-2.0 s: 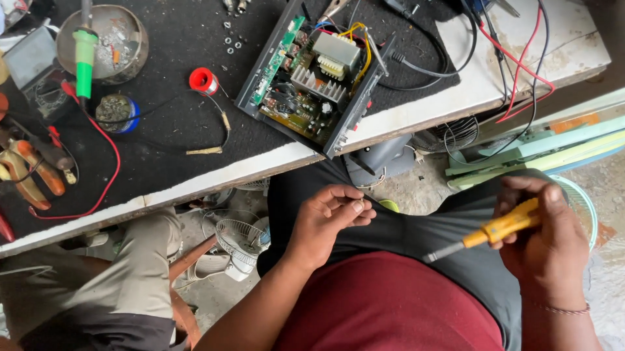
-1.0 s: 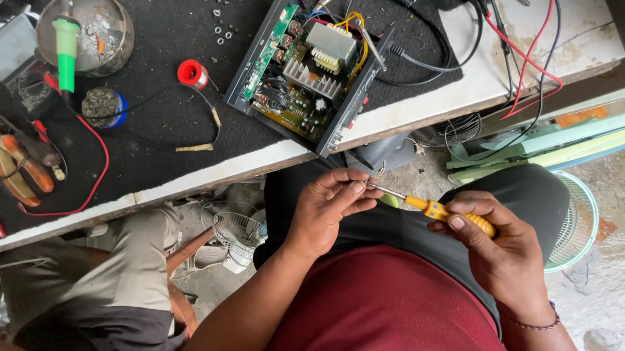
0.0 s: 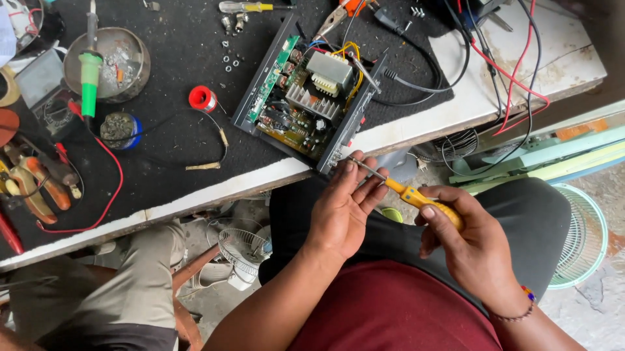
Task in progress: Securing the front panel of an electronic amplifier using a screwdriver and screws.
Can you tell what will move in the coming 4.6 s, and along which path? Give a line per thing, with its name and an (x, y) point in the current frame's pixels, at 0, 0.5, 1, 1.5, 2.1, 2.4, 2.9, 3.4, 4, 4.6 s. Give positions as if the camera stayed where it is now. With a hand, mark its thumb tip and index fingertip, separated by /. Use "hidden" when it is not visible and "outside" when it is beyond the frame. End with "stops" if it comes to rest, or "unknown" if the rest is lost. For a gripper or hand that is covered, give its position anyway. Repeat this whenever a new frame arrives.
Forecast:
yellow-handled screwdriver: (408, 194) (397, 187) (395, 187) (397, 183) (399, 181) (401, 178) (401, 177) (398, 179) (398, 178) (399, 183)
small metal screw: (349, 158) (346, 153) (346, 151) (341, 147) stops
left hand: (350, 167)/(361, 154) (345, 159)/(356, 145) (347, 159)/(356, 146) (341, 178)/(315, 155) (334, 162)/(332, 140) (331, 162)/(326, 135) stops
right hand: (428, 211)/(424, 198) (416, 201)/(408, 190) (414, 199)/(406, 188) (401, 208)/(416, 180) (415, 189)/(413, 183) (413, 193)/(418, 180) (440, 185)/(427, 178) (431, 191)/(422, 196) (430, 191)/(424, 194) (429, 203)/(432, 198)

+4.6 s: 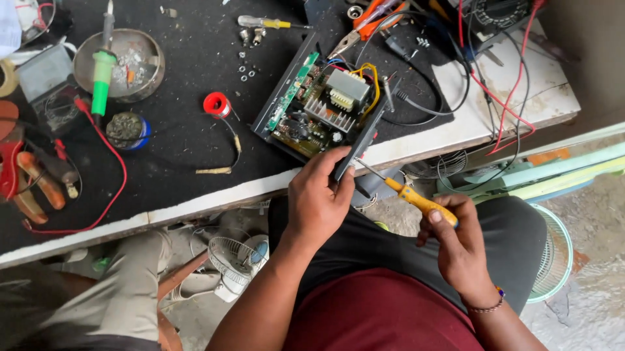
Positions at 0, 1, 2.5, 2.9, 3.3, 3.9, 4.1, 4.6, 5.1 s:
right hand: (436, 214)/(438, 210) (442, 203)/(437, 203) (449, 190)/(419, 218) (437, 207)/(429, 199) (427, 215)/(438, 202) (441, 210)/(438, 196) (450, 187)/(417, 208) (435, 205)/(431, 206) (435, 200)/(428, 211)

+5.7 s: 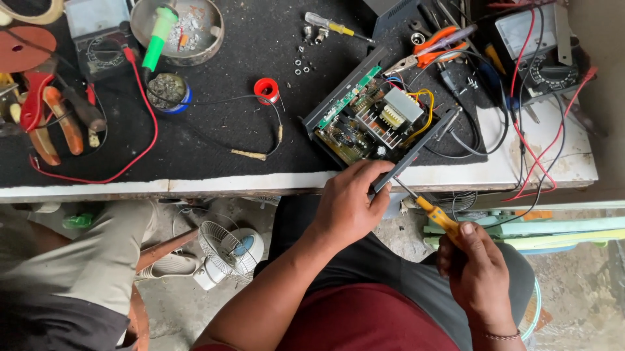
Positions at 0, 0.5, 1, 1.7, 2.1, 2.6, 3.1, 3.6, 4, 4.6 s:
yellow-handled screwdriver: (436, 214) (487, 222) (503, 222) (502, 246) (494, 261) (484, 257) (482, 252) (492, 227) (476, 207) (462, 196)
small metal screw: hidden hidden hidden (401, 193) (420, 201) (424, 207) (427, 202) (448, 178) (436, 162) (420, 157)
left hand: (388, 183)/(392, 165) (359, 158)/(364, 143) (274, 71)/(281, 78) (391, 200)/(398, 190) (410, 205)/(416, 199) (415, 208)/(422, 202) (425, 209)/(431, 202) (448, 207)/(451, 191) (427, 166)/(433, 130) (415, 163)/(431, 130)
right hand: (467, 225)/(457, 240) (518, 237)/(505, 250) (538, 242)/(519, 248) (548, 270)/(526, 259) (544, 289)/(523, 275) (525, 285)/(513, 275) (525, 268)/(501, 261) (528, 251)/(508, 243) (506, 225)/(492, 225) (490, 212)/(475, 213)

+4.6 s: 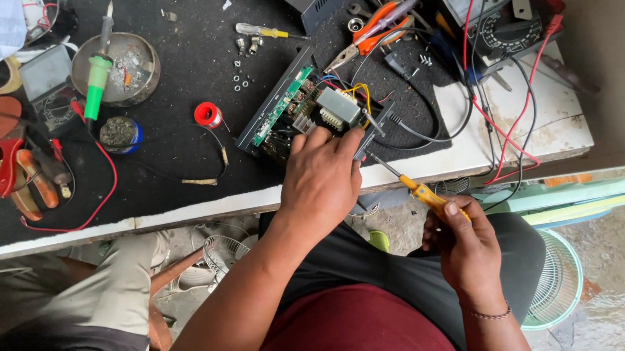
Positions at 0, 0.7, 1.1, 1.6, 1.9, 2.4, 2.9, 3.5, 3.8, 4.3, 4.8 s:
right hand: (451, 206)/(437, 207) (448, 205)/(436, 204) (445, 207)/(445, 195) (444, 211)/(458, 205) (447, 214)/(460, 204) (462, 198)/(445, 208) (446, 206)/(458, 206) (446, 207)/(458, 207) (441, 214)/(459, 195) (462, 192)/(444, 215) (441, 211)/(455, 205)

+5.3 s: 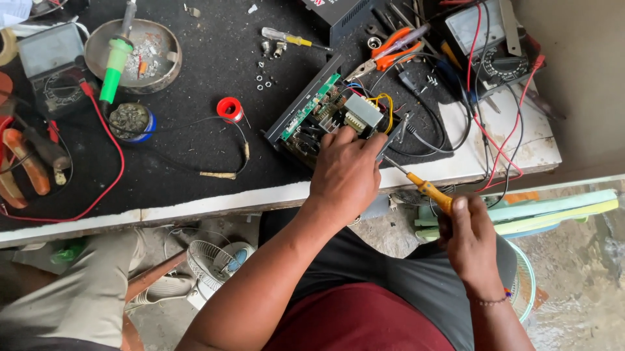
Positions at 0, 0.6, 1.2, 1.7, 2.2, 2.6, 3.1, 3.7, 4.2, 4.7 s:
right hand: (461, 198)/(453, 214) (469, 198)/(447, 211) (465, 197)/(450, 214) (461, 202)/(455, 195) (455, 199)/(451, 213) (462, 195)/(436, 215) (458, 203)/(448, 209) (437, 215)/(451, 200) (425, 212)/(437, 192) (428, 203)/(443, 181)

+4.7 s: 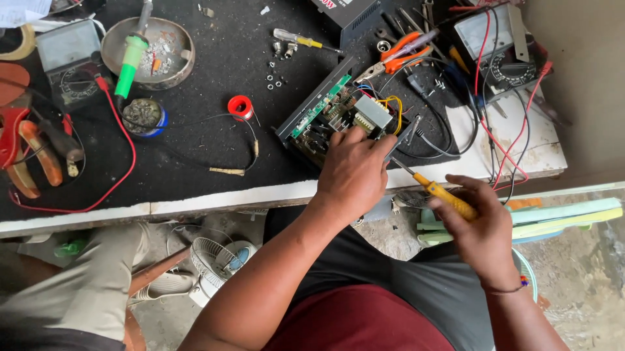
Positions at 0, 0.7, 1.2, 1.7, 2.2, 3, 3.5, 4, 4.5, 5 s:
yellow-handled screwdriver: (434, 188) (431, 190) (428, 190) (429, 189) (430, 187) (431, 187) (528, 211) (479, 196) (439, 183) (406, 173)
left hand: (377, 167)/(391, 148) (376, 166)/(390, 149) (380, 168)/(394, 141) (381, 168)/(394, 142) (375, 166)/(392, 146) (377, 167)/(391, 146) (380, 163)/(389, 142) (338, 134)/(338, 116) (292, 118)/(280, 93) (317, 110)/(304, 93)
right hand: (433, 204)/(449, 182) (424, 202)/(433, 184) (416, 201)/(424, 181) (419, 193)/(419, 189) (422, 197)/(427, 180) (421, 192)/(422, 178) (522, 224)/(522, 197) (605, 287)/(606, 264) (457, 197)/(465, 201) (361, 174)/(383, 180)

